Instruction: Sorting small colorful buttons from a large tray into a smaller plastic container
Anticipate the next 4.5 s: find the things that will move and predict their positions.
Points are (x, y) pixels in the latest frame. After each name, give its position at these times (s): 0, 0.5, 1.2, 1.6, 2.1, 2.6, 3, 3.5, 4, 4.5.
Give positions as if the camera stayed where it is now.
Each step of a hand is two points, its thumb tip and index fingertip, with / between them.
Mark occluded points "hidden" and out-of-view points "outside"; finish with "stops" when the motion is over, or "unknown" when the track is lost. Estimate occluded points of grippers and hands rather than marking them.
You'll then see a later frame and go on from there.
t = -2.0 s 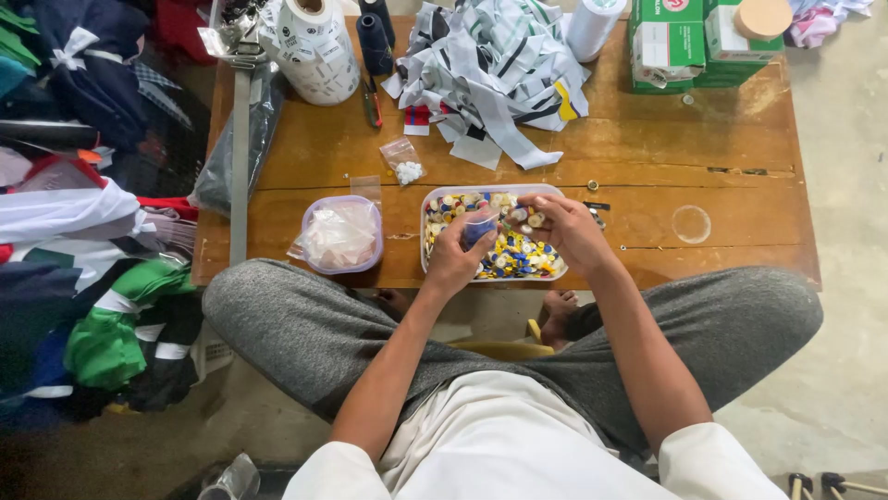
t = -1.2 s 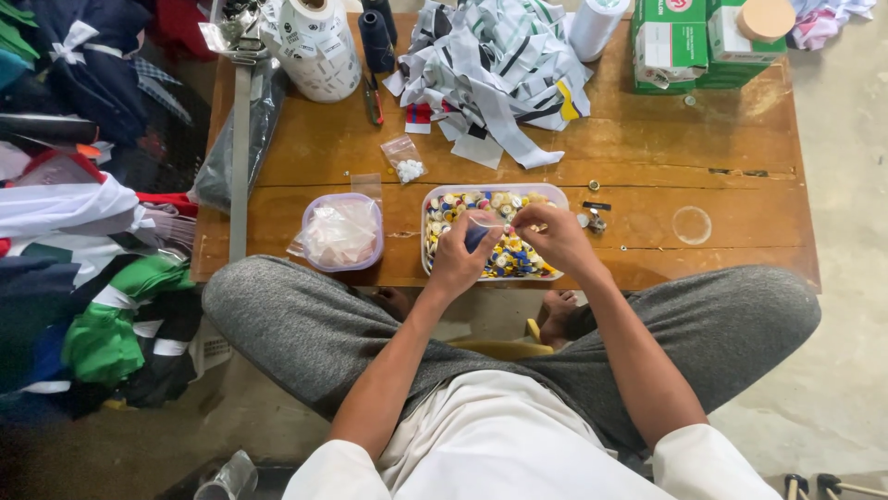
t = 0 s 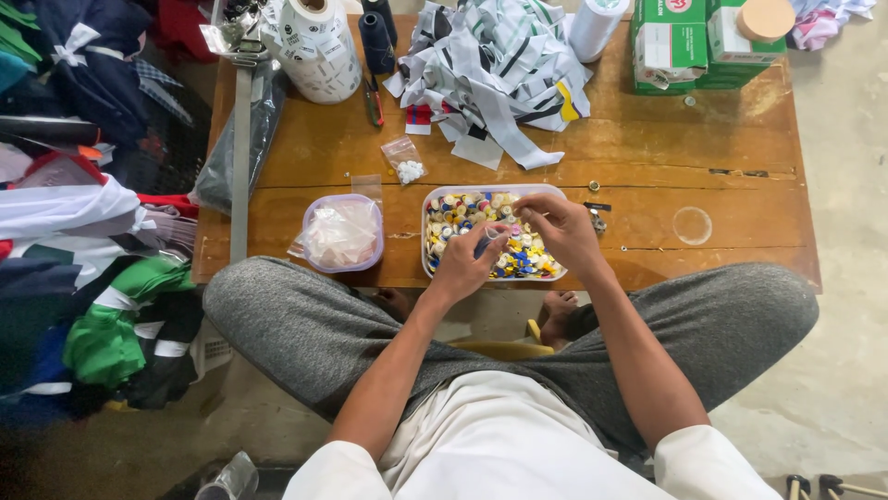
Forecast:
small clear zip bag of blue buttons: (487, 242) (490, 240) (487, 239) (481, 235) (469, 224) (471, 226) (474, 225) (478, 232) (490, 240) (485, 239)
left hand: (510, 237)/(511, 233) (511, 241)/(504, 239) (509, 236)/(505, 241) (504, 232)/(503, 229) (484, 218)/(487, 218) (489, 218)/(491, 220) (491, 221)/(493, 221) (498, 227)/(498, 228) (508, 245)/(493, 229) (500, 234)/(506, 234)
right hand: (521, 212)/(515, 200) (503, 253)/(508, 237) (517, 212)/(510, 204) (525, 205)/(512, 198) (523, 232)/(511, 218) (519, 259)/(516, 248) (535, 228)/(517, 217) (514, 235)/(507, 225) (510, 224)/(510, 202) (515, 218)/(512, 206)

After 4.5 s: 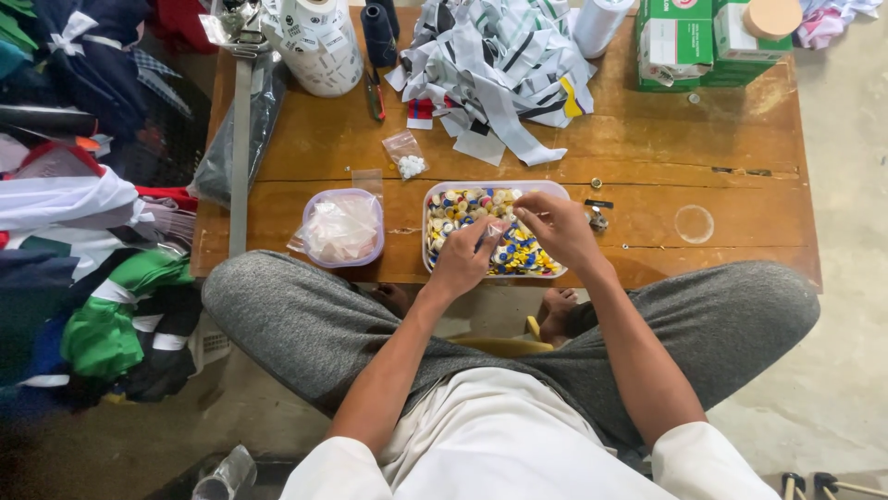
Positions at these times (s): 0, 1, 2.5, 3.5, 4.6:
small clear zip bag of blue buttons: (487, 235) (484, 216) (480, 219) (485, 234) (491, 238)
left hand: (502, 230)/(508, 230) (499, 229)/(488, 214) (492, 223)/(484, 210) (519, 238)/(495, 226) (512, 245)/(498, 235)
right hand: (518, 213)/(515, 201) (529, 218)/(523, 205) (515, 231)/(507, 223) (514, 222)/(513, 210) (510, 228)/(509, 211)

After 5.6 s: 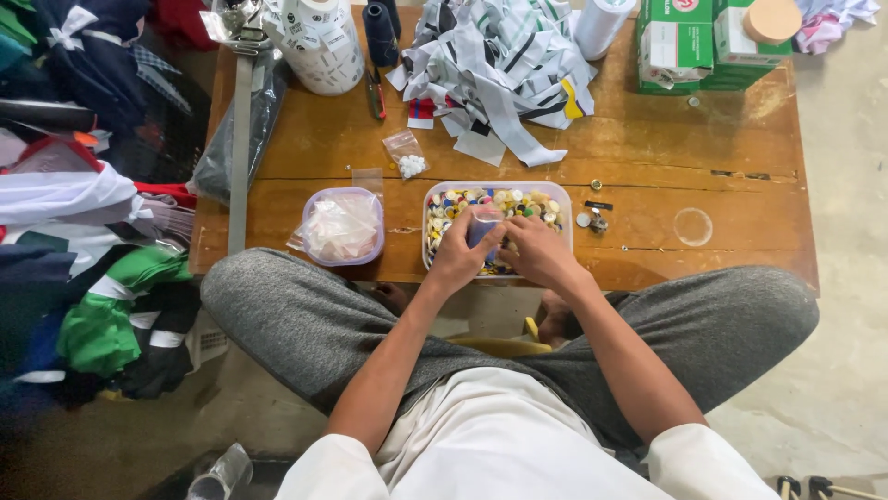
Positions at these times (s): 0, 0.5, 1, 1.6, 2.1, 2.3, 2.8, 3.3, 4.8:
small clear zip bag of blue buttons: (483, 228) (487, 219) (486, 217) (478, 210) (483, 227) (483, 227) (490, 235) (493, 233) (498, 235)
left hand: (507, 226)/(501, 216) (505, 237)/(491, 202) (498, 229)/(489, 214) (490, 223)/(478, 204) (508, 228)/(497, 215) (508, 229)/(498, 218) (515, 238)/(507, 227) (512, 233)/(504, 226) (517, 256)/(507, 250)
right hand: (498, 256)/(501, 232) (514, 240)/(508, 231) (525, 216)/(514, 205) (530, 208)/(518, 192) (518, 229)/(515, 219) (523, 229)/(516, 220) (506, 225)/(508, 209) stops

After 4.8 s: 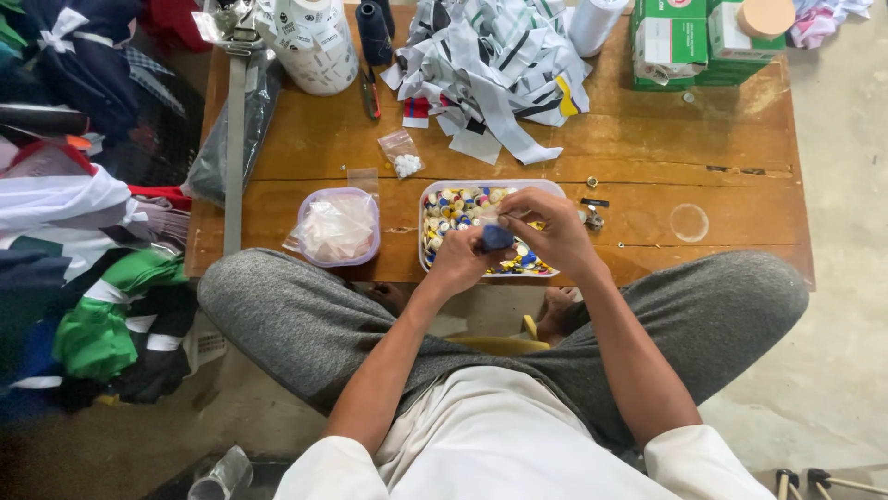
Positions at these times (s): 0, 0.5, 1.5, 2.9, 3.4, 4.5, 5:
small clear zip bag of blue buttons: (495, 235) (495, 235) (468, 220) (466, 230) stops
left hand: (514, 256)/(505, 250) (515, 258)/(507, 246) (488, 226)/(479, 206) (491, 228)/(472, 222) (482, 222)/(474, 220) stops
right hand: (502, 220)/(499, 210) (503, 223)/(498, 215) (512, 236)/(509, 216) (498, 250)/(496, 235) (518, 214)/(514, 205) (528, 249)/(520, 238) (528, 228)/(519, 208)

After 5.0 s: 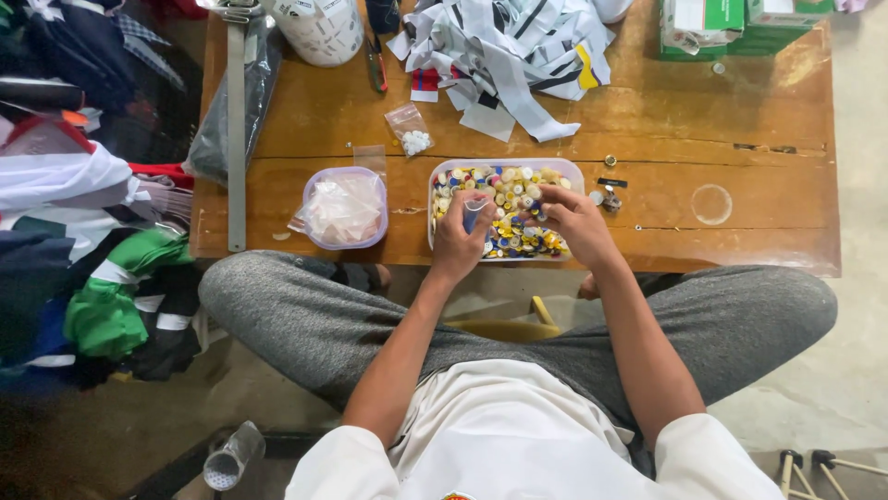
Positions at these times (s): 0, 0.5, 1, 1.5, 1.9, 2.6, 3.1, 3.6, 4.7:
small clear zip bag of blue buttons: (473, 214) (474, 215) (489, 225) (486, 221) (481, 214) (491, 214) (491, 219) (481, 213) (484, 215)
left hand: (495, 205)/(488, 200) (497, 207)/(491, 203) (514, 221)/(508, 209) (509, 216)/(510, 207) (503, 213)/(493, 195) (507, 226)/(497, 199) (508, 227)/(495, 209) (504, 213)/(493, 199) (503, 212)/(494, 202)
right hand: (542, 209)/(533, 188) (524, 214)/(517, 202) (518, 209)/(522, 196) (524, 205)/(521, 197) (515, 230)/(508, 216) (520, 218)/(517, 206) (522, 222)/(518, 208) (533, 207)/(527, 194) (529, 213)/(518, 201)

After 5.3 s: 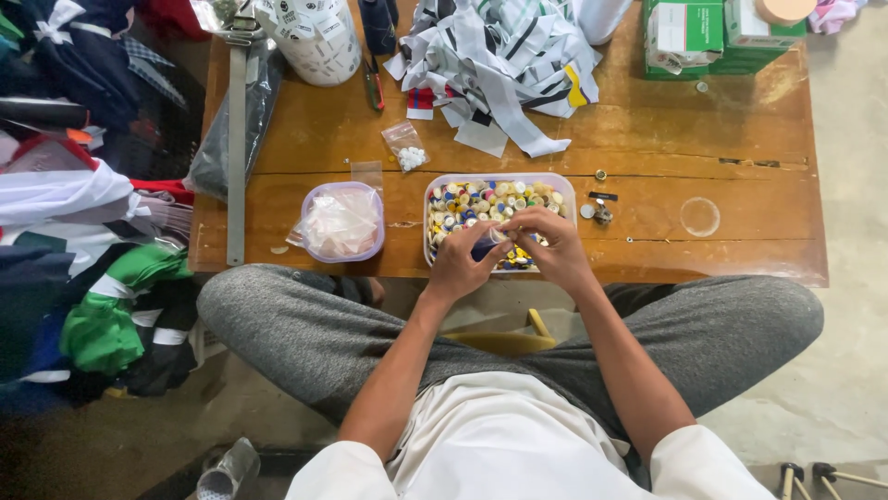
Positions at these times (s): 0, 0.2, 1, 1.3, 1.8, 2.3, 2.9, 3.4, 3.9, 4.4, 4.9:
small clear zip bag of blue buttons: (488, 243) (489, 244) (478, 218) (477, 220) (471, 222) (476, 232) (488, 245) (461, 227) (468, 213) stops
left hand: (514, 246)/(503, 230) (513, 245)/(504, 230) (492, 231)/(481, 213) (493, 233)/(477, 205) (487, 225)/(476, 204) (504, 233)/(488, 214) (512, 249)/(509, 229) (480, 216)/(483, 215) (484, 226)/(465, 199) (480, 226)/(468, 203) (482, 221)/(470, 205)
right hand: (508, 232)/(506, 226) (512, 234)/(505, 226) (520, 226)/(512, 211) (531, 223)/(520, 203) (526, 231)/(518, 207) (509, 234)/(506, 224) (510, 236)/(510, 224) (513, 227)/(507, 211) (512, 228)/(506, 220) (526, 214)/(515, 197) (512, 236)/(505, 225)

